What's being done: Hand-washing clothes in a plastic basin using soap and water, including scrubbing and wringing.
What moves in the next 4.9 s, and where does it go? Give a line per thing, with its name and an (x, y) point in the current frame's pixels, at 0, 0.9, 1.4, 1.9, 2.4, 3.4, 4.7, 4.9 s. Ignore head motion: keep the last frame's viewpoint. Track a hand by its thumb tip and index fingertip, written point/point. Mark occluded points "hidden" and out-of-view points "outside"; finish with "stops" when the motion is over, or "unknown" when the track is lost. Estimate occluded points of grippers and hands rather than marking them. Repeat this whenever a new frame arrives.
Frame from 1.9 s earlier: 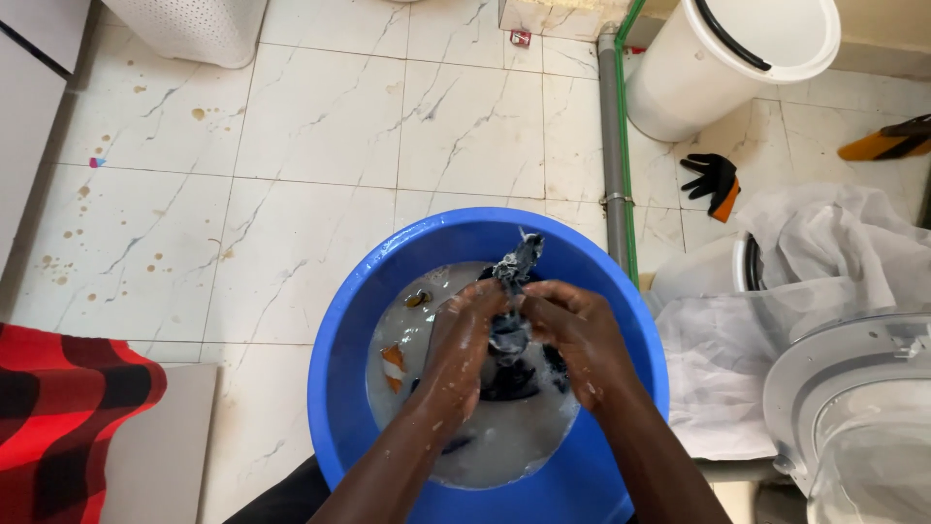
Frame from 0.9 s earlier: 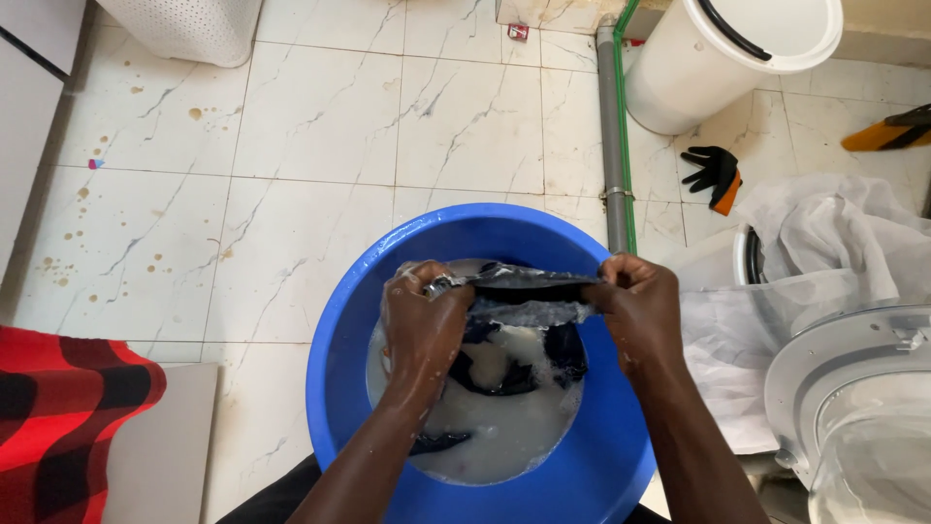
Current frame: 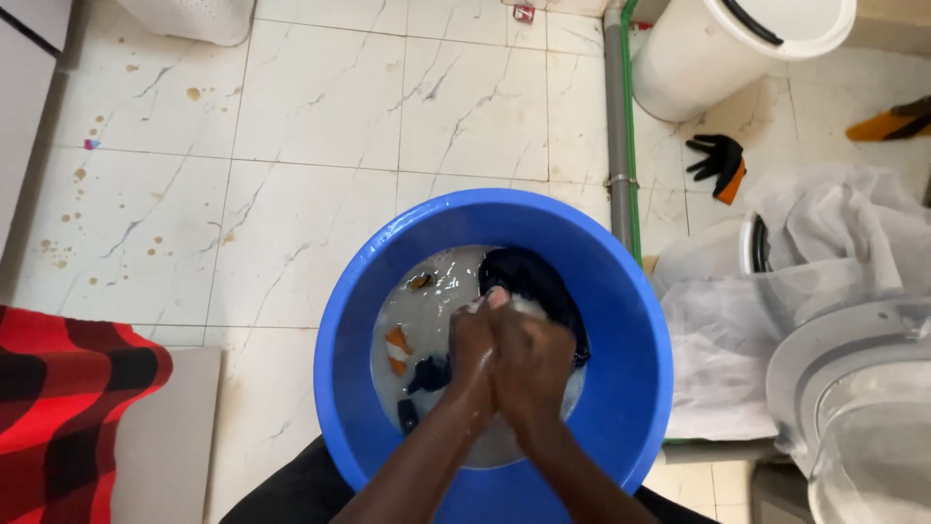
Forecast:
dark navy garment: (524, 291) (509, 334) (531, 300) (515, 313) (503, 317) (515, 303) (504, 309) (513, 301)
left hand: (514, 305)/(531, 337) (533, 286)/(517, 257) (507, 297)/(520, 257) (494, 253)/(493, 303) (502, 268)/(506, 297) (522, 301)/(502, 278) (536, 319)/(530, 321) (527, 301)/(517, 329)
right hand: (502, 310)/(499, 364) (542, 323)/(524, 292) (583, 295)/(610, 300) (543, 317)/(543, 295) (513, 315)/(522, 320) (530, 272)/(540, 274) (550, 267)/(544, 320) (527, 298)/(541, 356)

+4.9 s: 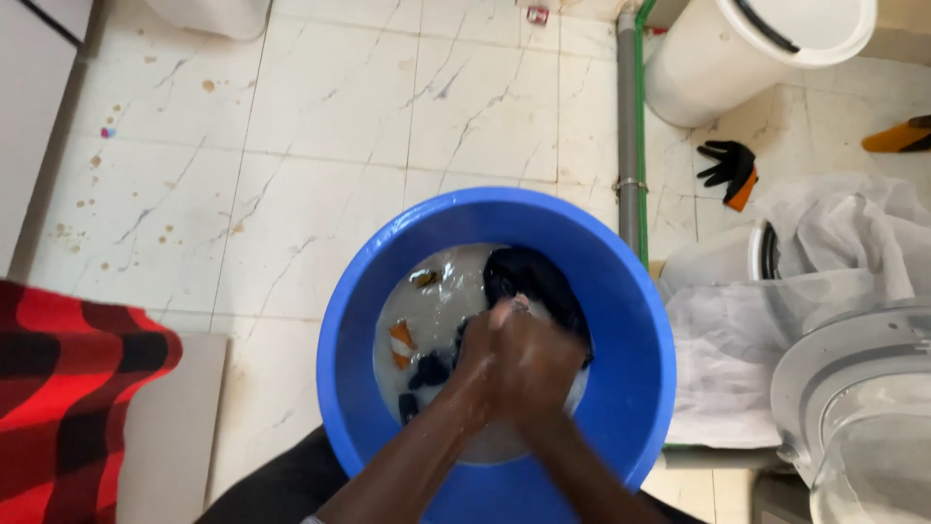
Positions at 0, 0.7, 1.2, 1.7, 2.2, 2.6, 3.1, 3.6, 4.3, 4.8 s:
dark navy garment: (524, 298) (502, 339) (515, 337) (497, 311) (492, 344) (468, 303) (495, 339) (492, 322) (483, 314) (520, 333)
left hand: (538, 299)/(526, 327) (493, 293)/(514, 300) (497, 339)/(502, 316) (498, 343)/(503, 332) (471, 332)/(494, 340) (452, 302)/(440, 279) (462, 315)/(453, 314) (462, 296)/(462, 279) (459, 287)/(461, 272) (499, 303)/(514, 286)
right hand: (539, 296)/(552, 355) (496, 358)/(484, 343) (456, 379)/(453, 385) (477, 331)/(487, 363) (488, 294)/(500, 330) (487, 275)/(484, 280) (485, 307)/(491, 294) (535, 317)/(531, 313) (525, 357)/(542, 331) (540, 299)/(543, 304)

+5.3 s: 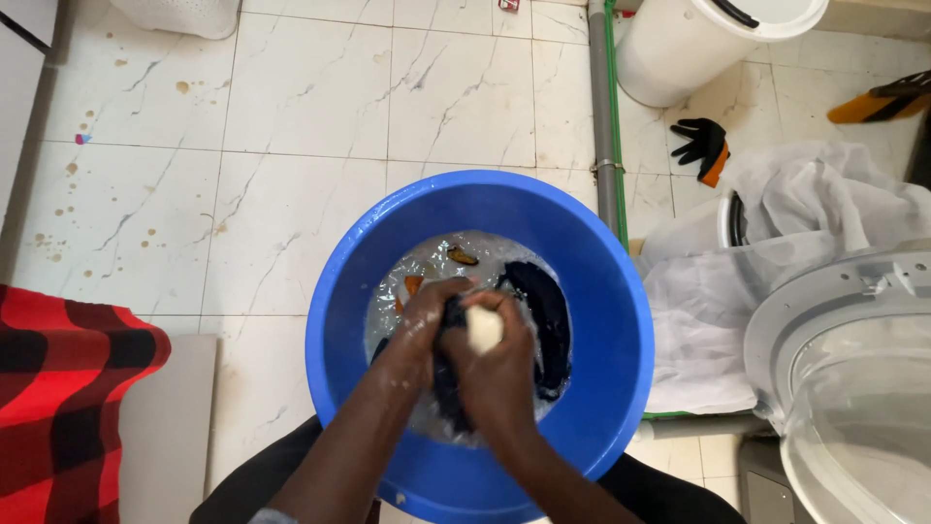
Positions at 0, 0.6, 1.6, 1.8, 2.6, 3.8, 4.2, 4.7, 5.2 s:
dark navy garment: (451, 364) (512, 354) (460, 354) (467, 344) (503, 254) (470, 292) (483, 296) (501, 308) (507, 294)
cream bar of soap: (483, 329) (523, 291) (501, 329) (504, 293) (509, 315) (529, 321) hidden hidden hidden
left hand: (464, 285)/(475, 296) (504, 288)/(500, 339) (474, 282)/(477, 293) (465, 292)/(464, 279) (489, 278)/(495, 289) (439, 246)/(445, 227) (470, 268)/(490, 273) (504, 256)/(503, 235) (476, 266)/(462, 256)
right hand: (443, 333)/(461, 305) (512, 305)/(507, 287) (472, 372)/(473, 321) (473, 283)/(477, 291) (469, 298)/(490, 299) (514, 336)/(526, 325) (520, 259)/(525, 274) (530, 225)/(515, 252) (554, 280)/(552, 214)

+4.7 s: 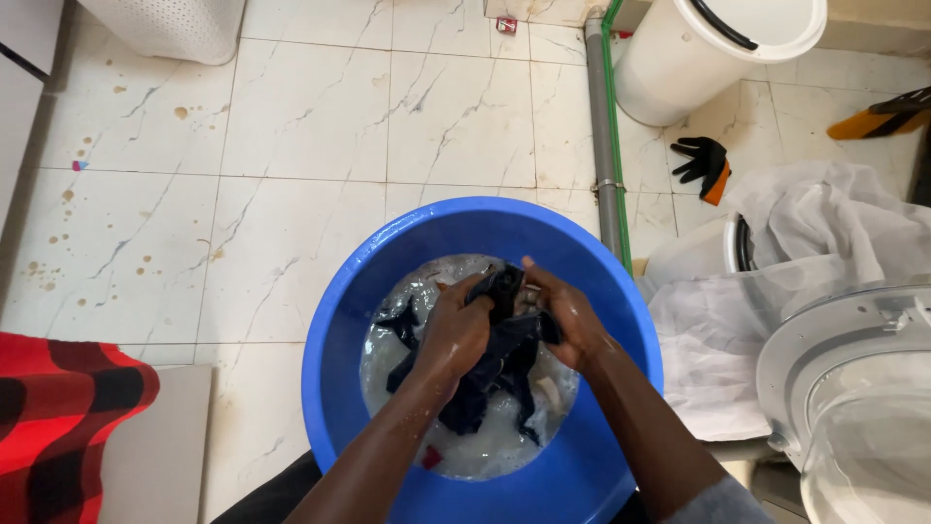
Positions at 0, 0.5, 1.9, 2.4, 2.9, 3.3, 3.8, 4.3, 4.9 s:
dark navy garment: (498, 346) (503, 332) (483, 313) (472, 350) (503, 380) (462, 377) (469, 327) (481, 323) (499, 349)
left hand: (499, 296)/(497, 271) (470, 306)/(456, 296) (544, 335)/(528, 341) (487, 323)/(495, 335) (478, 291)/(454, 327) (475, 317)/(484, 328) (512, 343)/(504, 319) (487, 301)/(484, 310) (487, 292)/(508, 317)
right hand: (525, 259)/(511, 285) (552, 315)/(548, 246) (523, 299)/(530, 298) (470, 335)/(491, 371) (520, 312)/(514, 315) (477, 302)/(477, 338) (516, 298)/(516, 298) (489, 302)/(484, 338) (511, 301)/(504, 290)

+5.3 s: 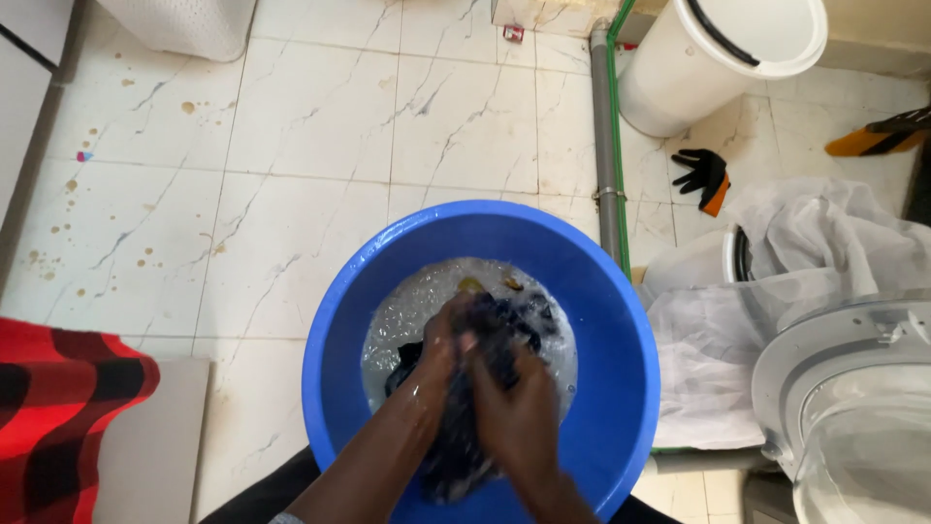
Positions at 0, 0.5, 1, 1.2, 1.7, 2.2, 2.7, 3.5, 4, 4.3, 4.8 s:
dark navy garment: (473, 378) (484, 369) (490, 368) (489, 370) (481, 364) (485, 349) (485, 351) (487, 347) (477, 377) (470, 427) (491, 361)
left hand: (462, 300)/(471, 307) (463, 253)/(463, 273) (539, 294)/(518, 280) (493, 326)/(507, 312) (474, 329)/(472, 311) (454, 312)/(460, 300) (448, 318)/(467, 306) (488, 369)/(461, 310) (454, 386)/(449, 386) (459, 379)/(455, 379) (495, 369)/(464, 360)
right hand: (469, 351)/(470, 370) (536, 292)/(517, 293) (541, 291)/(544, 277) (529, 306)/(535, 294) (537, 315)/(517, 311) (561, 274)/(549, 297) (540, 307)/(547, 301) (517, 314)/(528, 298) (504, 350)/(508, 312) (528, 383)/(530, 382) (504, 365)/(516, 364)

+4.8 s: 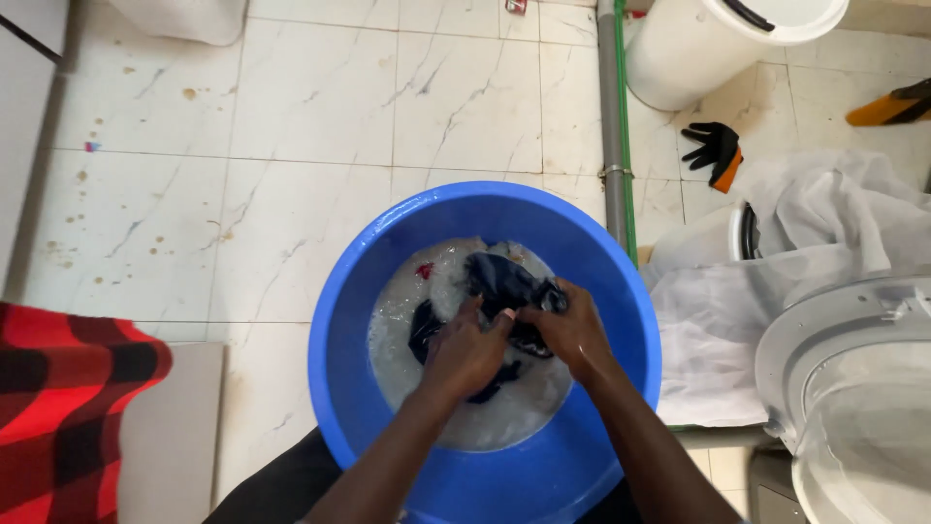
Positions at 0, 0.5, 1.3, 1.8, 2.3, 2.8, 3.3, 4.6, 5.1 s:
dark navy garment: (502, 306) (487, 351) (527, 318) (528, 347) (529, 303) (546, 293) (550, 289) (565, 335) (560, 332)
left hand: (506, 312)/(475, 307) (496, 313)/(504, 299) (541, 346)/(557, 341) (487, 270)/(517, 287) (508, 308)/(519, 299) (500, 290)/(493, 287) (538, 285)/(544, 268) (601, 374)/(594, 346) (593, 396)/(583, 358)
right hand: (514, 308)/(526, 307) (475, 395)/(489, 405) (566, 256)/(553, 263) (568, 369)/(544, 311) (568, 247)/(585, 257) (578, 331)/(590, 250) (507, 320)/(532, 285) (552, 269)/(574, 248) (629, 300)/(553, 215)

